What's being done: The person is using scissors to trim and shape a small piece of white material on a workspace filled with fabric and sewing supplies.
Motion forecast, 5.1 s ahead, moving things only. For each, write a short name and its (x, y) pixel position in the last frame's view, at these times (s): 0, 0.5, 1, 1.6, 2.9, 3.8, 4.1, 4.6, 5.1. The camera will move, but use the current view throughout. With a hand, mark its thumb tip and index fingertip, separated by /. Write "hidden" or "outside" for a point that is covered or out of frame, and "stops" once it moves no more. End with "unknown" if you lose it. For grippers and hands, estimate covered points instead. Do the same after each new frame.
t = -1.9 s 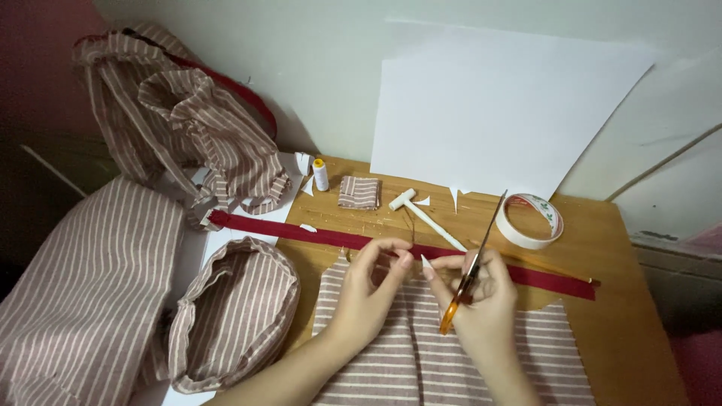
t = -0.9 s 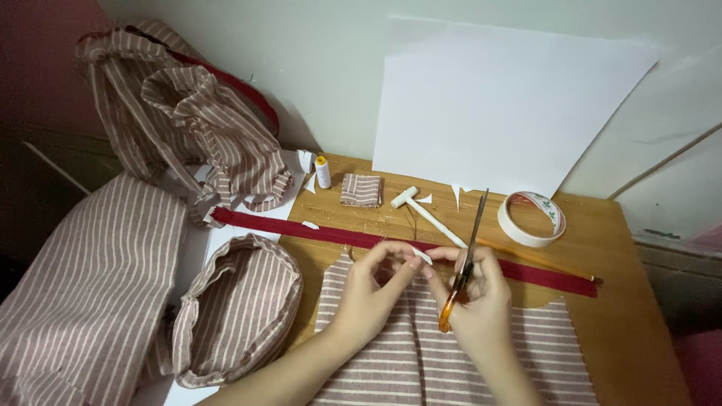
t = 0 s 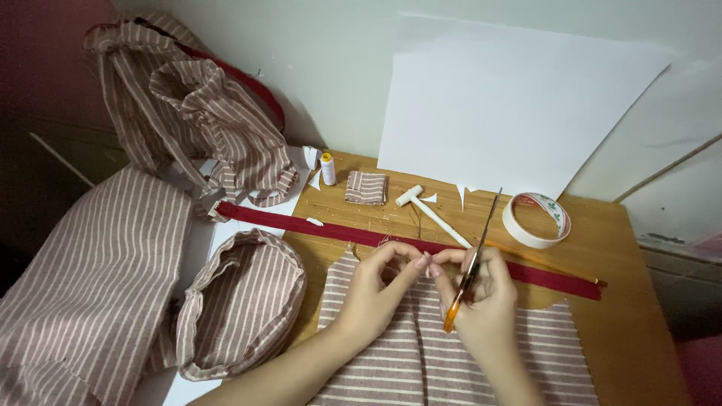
orange-handled scissors: (469, 274) (471, 273) (482, 273) stops
small white folded paper piece: (428, 258) (433, 259) (445, 259) (443, 265) (430, 262) (434, 264) (434, 264) (436, 263) (429, 257)
left hand: (424, 264)/(427, 262) (425, 266)/(427, 254) (430, 279)/(441, 264) (433, 276)/(434, 260) (426, 269)/(429, 259) (428, 270)/(433, 252) (428, 270)/(434, 251) (431, 273)/(434, 251) (425, 265)/(426, 245)
right hand: (432, 274)/(450, 261) (438, 274)/(459, 269) (448, 270)/(468, 264) (446, 273)/(470, 266) (445, 263)/(465, 263) (437, 270)/(463, 264) (438, 269)/(466, 265) stops

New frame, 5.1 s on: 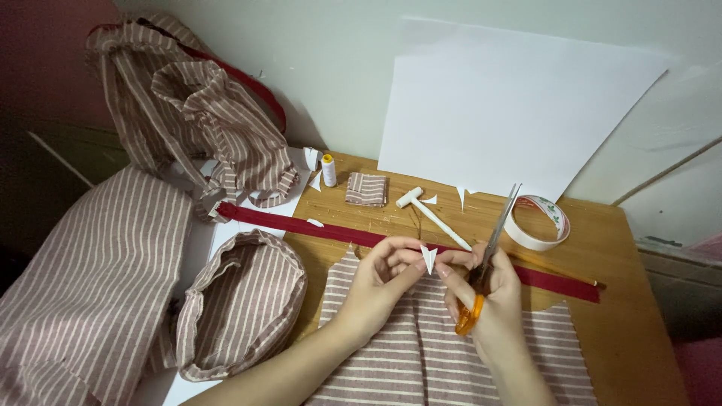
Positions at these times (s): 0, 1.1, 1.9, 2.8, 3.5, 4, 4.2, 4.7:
orange-handled scissors: (482, 271) (485, 272) (479, 272) (483, 270) (477, 272) (461, 273) (447, 278) (442, 281)
small white folded paper piece: (429, 258) (436, 260) (434, 257) (438, 261) (439, 265) (390, 233) stops
left hand: (425, 266)/(426, 246) (428, 271)/(434, 261) (428, 272)/(432, 258) (429, 270)/(432, 260) (429, 270)/(432, 265) (385, 240)/(382, 230) (384, 235)/(384, 212) (385, 238)/(380, 207)
right hand: (441, 267)/(467, 263) (442, 268)/(464, 259) (440, 270)/(466, 268) (444, 273)/(466, 264) (435, 273)/(462, 266) (439, 273)/(429, 272) (433, 278)/(412, 274) (408, 298)/(420, 272)

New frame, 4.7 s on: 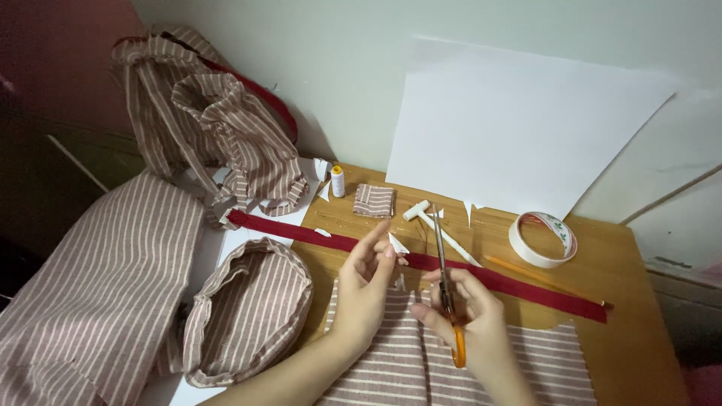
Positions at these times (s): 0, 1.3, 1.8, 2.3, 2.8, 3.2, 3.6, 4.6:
orange-handled scissors: (447, 295) (429, 271) (428, 272) (440, 268) (463, 278) (454, 281) (459, 279) (461, 279)
small white folded paper piece: (397, 244) (399, 246) (398, 244) (400, 244) (430, 273) (434, 279) (441, 277) (434, 272)
left hand: (391, 251)/(387, 220) (388, 247)/(397, 247) (386, 248)/(393, 253) (389, 247)/(392, 239) (420, 270)/(424, 257) (427, 278)/(431, 264) (432, 284)/(436, 269) (430, 283)/(435, 270)
right hand: (413, 312)/(425, 286) (441, 313)/(435, 261) (438, 309)/(429, 263) (442, 308)/(444, 255) (439, 298)/(461, 266) (434, 298)/(453, 268) (440, 296)/(458, 267) (440, 296)/(458, 267)

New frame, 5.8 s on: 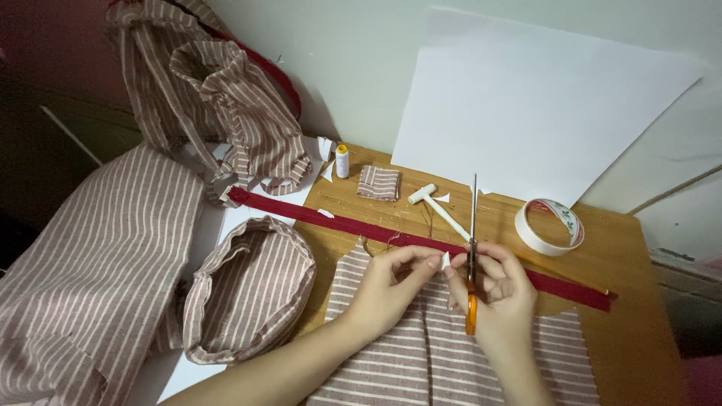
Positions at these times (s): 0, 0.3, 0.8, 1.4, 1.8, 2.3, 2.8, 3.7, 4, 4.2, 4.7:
orange-handled scissors: (472, 265) (473, 264) (471, 265) (478, 263) (478, 263) (485, 262) (482, 262) (471, 265) (484, 248) stops
small white folded paper piece: (446, 261) (446, 264) (447, 260) (447, 264) (449, 265) (450, 263) (445, 263) (449, 262) (458, 246) (457, 242) (463, 246)
left hand: (437, 265)/(445, 256) (440, 269)/(445, 255) (443, 273)/(448, 258) (443, 276)/(449, 266) (446, 277)/(451, 268) (444, 275)/(450, 263) (439, 269)/(446, 255) (442, 272)/(450, 253) (418, 327)/(431, 321) (417, 350)/(429, 341) outside
right hand: (447, 278)/(465, 252) (447, 277)/(470, 250) (447, 281)/(468, 251) (450, 277)/(472, 254) (451, 276)/(472, 252) (456, 270)/(478, 248) (451, 276)/(476, 251) (447, 279)/(471, 250) (457, 256)/(479, 236) (458, 254)/(481, 234) (463, 256)/(486, 235)

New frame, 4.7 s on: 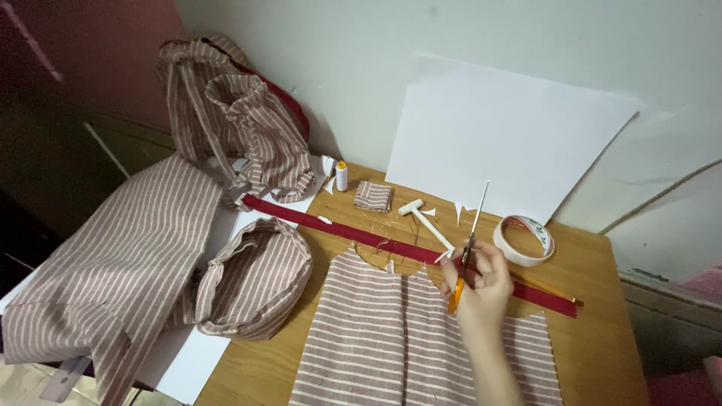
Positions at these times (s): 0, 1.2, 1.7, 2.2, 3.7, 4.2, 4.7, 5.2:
orange-handled scissors: (466, 256) (466, 259) (463, 263) (457, 268) (431, 265) (444, 264) (459, 264) (461, 264)
small white folded paper piece: (443, 256) (444, 259) (442, 262) (435, 267) (402, 239) (415, 245) (428, 260) (431, 261)
left hand: outside (459, 398)/outside (433, 275)/(444, 253) (423, 269)/(432, 253) (391, 241)/(392, 222) (403, 249)/(406, 234) (418, 260)/(419, 245) (423, 270)/(427, 255)
right hand: (443, 265)/(464, 246) (445, 268)/(463, 249) (441, 276)/(459, 253) (434, 278)/(453, 256) (416, 286)/(429, 250) (422, 279)/(442, 256) (435, 273)/(454, 254) (435, 273)/(455, 254)

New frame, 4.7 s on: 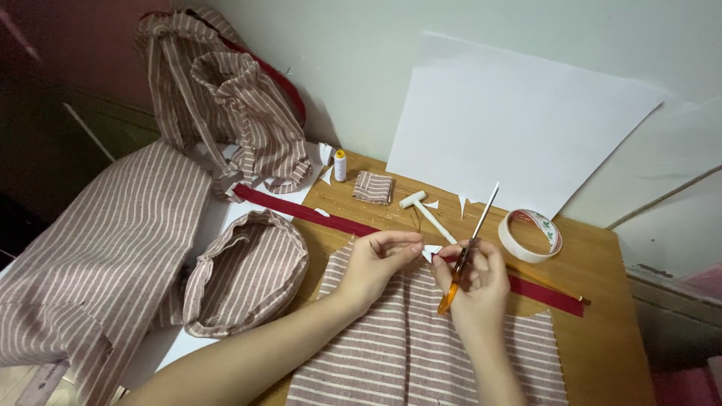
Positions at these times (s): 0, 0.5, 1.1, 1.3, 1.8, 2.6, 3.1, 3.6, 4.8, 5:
orange-handled scissors: (464, 257) (466, 257) (465, 257) (462, 258) (458, 260) (456, 260) (445, 263) (466, 255) stops
left hand: (421, 252)/(422, 237) (426, 262)/(431, 246) (427, 258)/(431, 240) (426, 259)/(428, 237) (424, 256)/(423, 236) (425, 257)/(424, 237) (419, 255)/(417, 238) (416, 248)/(413, 228) (426, 254)/(433, 251) (427, 256)/(431, 238)
right hand: (438, 265)/(458, 246) (438, 265)/(460, 246) (436, 266)/(458, 247) (434, 267)/(455, 245) (431, 270)/(453, 247) (430, 270)/(450, 247) (422, 275)/(444, 248) (440, 265)/(460, 244) stops

